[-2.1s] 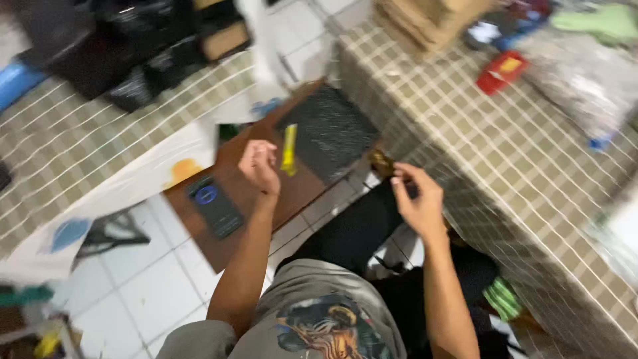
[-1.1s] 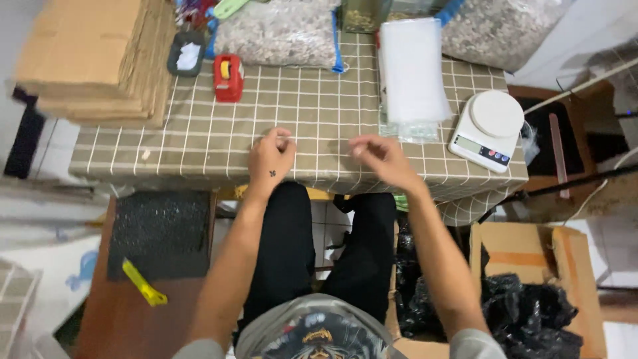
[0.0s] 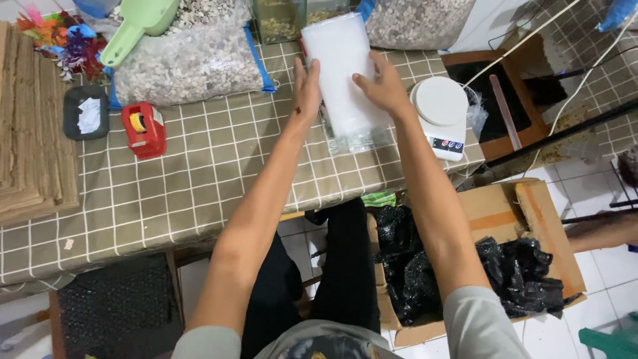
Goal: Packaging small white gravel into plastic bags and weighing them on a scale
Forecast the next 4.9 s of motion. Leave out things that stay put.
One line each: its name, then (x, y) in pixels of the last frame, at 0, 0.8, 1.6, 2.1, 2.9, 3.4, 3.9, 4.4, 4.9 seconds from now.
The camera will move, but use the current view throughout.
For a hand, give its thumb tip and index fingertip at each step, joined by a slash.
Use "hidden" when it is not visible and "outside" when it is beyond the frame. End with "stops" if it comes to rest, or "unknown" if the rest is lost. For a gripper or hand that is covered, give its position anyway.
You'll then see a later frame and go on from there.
clear plastic bag: hidden hidden (340, 72) (310, 42) (256, 151) (256, 153) (252, 155) (259, 150) (242, 154)
left hand: (313, 61)/(295, 59) (272, 79)/(267, 67) (218, 149)/(228, 136) (231, 153)/(238, 144) (234, 150)/(234, 147) (197, 135)/(203, 138) (189, 140)/(198, 140) (195, 137)/(200, 135) (193, 134)/(207, 131)
right hand: (354, 75)/(369, 52) (335, 102)/(334, 92) (338, 98)/(340, 94) (354, 53)/(351, 54) (293, 111)/(262, 115) (290, 135)/(287, 134) (313, 136)/(334, 105) (356, 125)/(373, 79) (417, 148)/(408, 83)

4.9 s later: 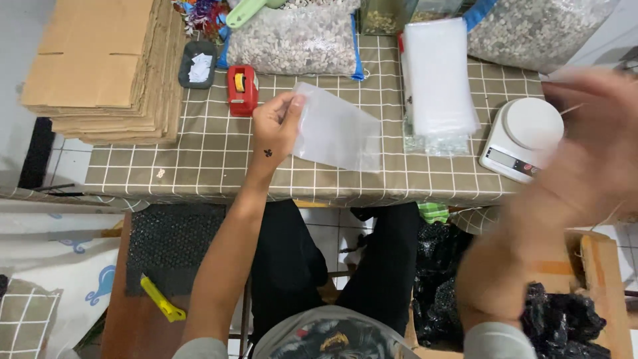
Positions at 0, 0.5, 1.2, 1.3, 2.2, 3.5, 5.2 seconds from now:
clear plastic bag: (335, 130) (325, 110) (336, 155) (339, 155) (333, 139) (348, 116) (352, 116)
left hand: (300, 100)/(309, 101) (259, 84)/(272, 83) (340, 133)/(352, 119) (341, 128)/(343, 128) (349, 106)/(353, 103) (327, 162)/(311, 121) unknown
right hand: (586, 142)/(571, 82) (376, 111)/(371, 118) (345, 139)/(362, 139) (354, 141)/(372, 141) (374, 123)/(375, 122) (351, 154)/(350, 151) (357, 152)/(355, 148)

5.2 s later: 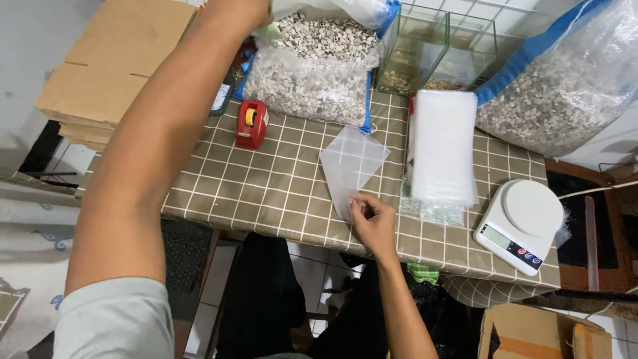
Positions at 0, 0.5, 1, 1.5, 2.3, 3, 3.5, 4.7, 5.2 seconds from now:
clear plastic bag: (351, 167) (352, 166) (351, 167) (354, 166) (348, 169) (367, 154) (370, 153) (361, 168) (359, 182)
light green plastic scoop: hidden hidden hidden (280, 23) (292, 39) (281, 36) (279, 110) (317, 156) hidden
small heap of white gravel: hidden hidden hidden hidden hidden (292, 30) (289, 107) (318, 176) (330, 192)
right hand: (350, 202)/(348, 198) (353, 202)/(350, 197) (352, 201)/(349, 196) (352, 201)/(350, 197) (350, 201)/(348, 197) (371, 179)/(350, 175) (354, 174)/(342, 157) (353, 150)/(349, 138) (389, 134)/(374, 118)

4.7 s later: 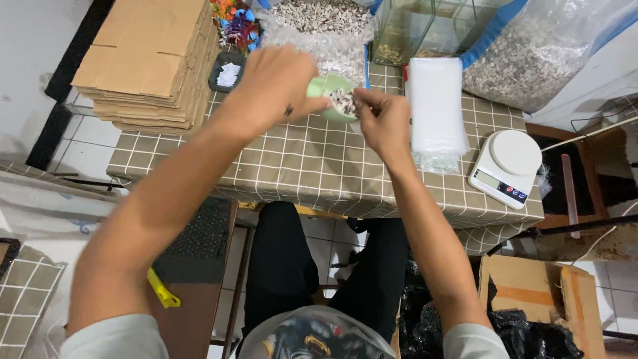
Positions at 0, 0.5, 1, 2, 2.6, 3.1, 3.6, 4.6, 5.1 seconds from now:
clear plastic bag: (367, 118) (367, 128) (372, 134) (377, 137) (381, 141) (381, 124) (373, 93) (207, 86) (195, 103)
light green plastic scoop: (335, 97) hidden hidden (301, 29) stops
small heap of white gravel: (342, 102) (352, 115) (363, 128) (363, 128) (363, 128) (363, 128) (363, 128) (325, 133) (332, 129)
right hand: (358, 102)/(354, 92) (390, 82)/(377, 69) (397, 94)/(385, 83) (408, 125)/(401, 117) (408, 131)/(406, 119) (402, 111)/(406, 106) (397, 72)/(397, 90) (320, 138)/(321, 118) (333, 131)/(332, 117)

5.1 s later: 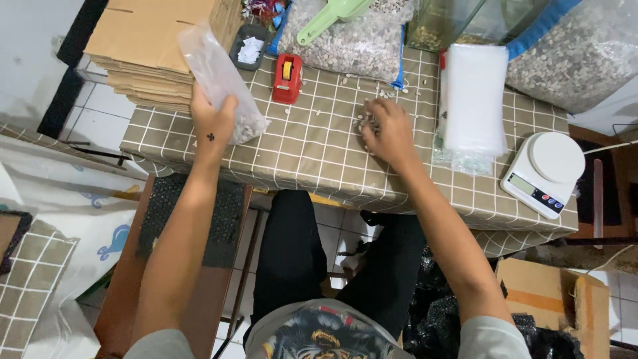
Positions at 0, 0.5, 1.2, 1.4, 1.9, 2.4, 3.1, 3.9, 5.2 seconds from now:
left hand: (235, 100)/(216, 76) (295, 141)/(297, 106) (339, 98)/(326, 70) (342, 93)/(324, 67) (375, 105)/(380, 83) (376, 94)/(381, 81) (376, 92)/(382, 85) (374, 95)/(374, 84) (377, 96)/(379, 92)
right hand: (365, 124)/(365, 109) (407, 95)/(409, 86) (388, 102)/(395, 92) (381, 108)/(382, 96) (382, 107)/(393, 88) (391, 101)/(385, 97) (388, 106)/(389, 86) (397, 101)/(397, 88) (399, 104)/(394, 95)

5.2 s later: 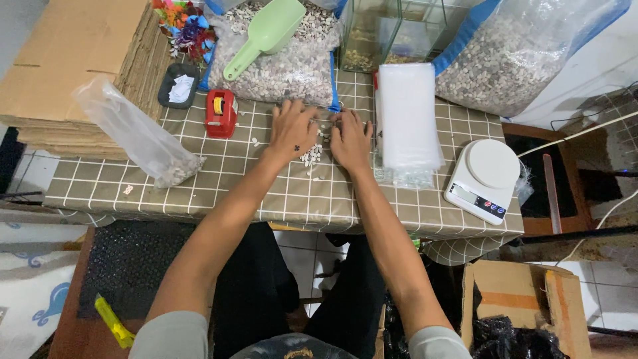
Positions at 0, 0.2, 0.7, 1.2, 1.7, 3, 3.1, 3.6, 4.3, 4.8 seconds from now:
left hand: (312, 122)/(315, 118) (287, 124)/(284, 112) (286, 120)/(283, 106) (292, 127)/(303, 118) (306, 118)/(308, 105) (284, 131)/(280, 114) (274, 129)/(272, 112) (286, 136)/(288, 119) (292, 120)/(296, 109) (307, 119)/(313, 106)
right hand: (335, 128)/(330, 120) (327, 128)/(328, 114) (323, 127)/(323, 114) (319, 128)/(314, 121) (318, 129)/(321, 111) (304, 136)/(302, 121) (314, 144)/(313, 118) (323, 181)/(334, 148) (318, 152)/(335, 123) (343, 120)/(329, 114)

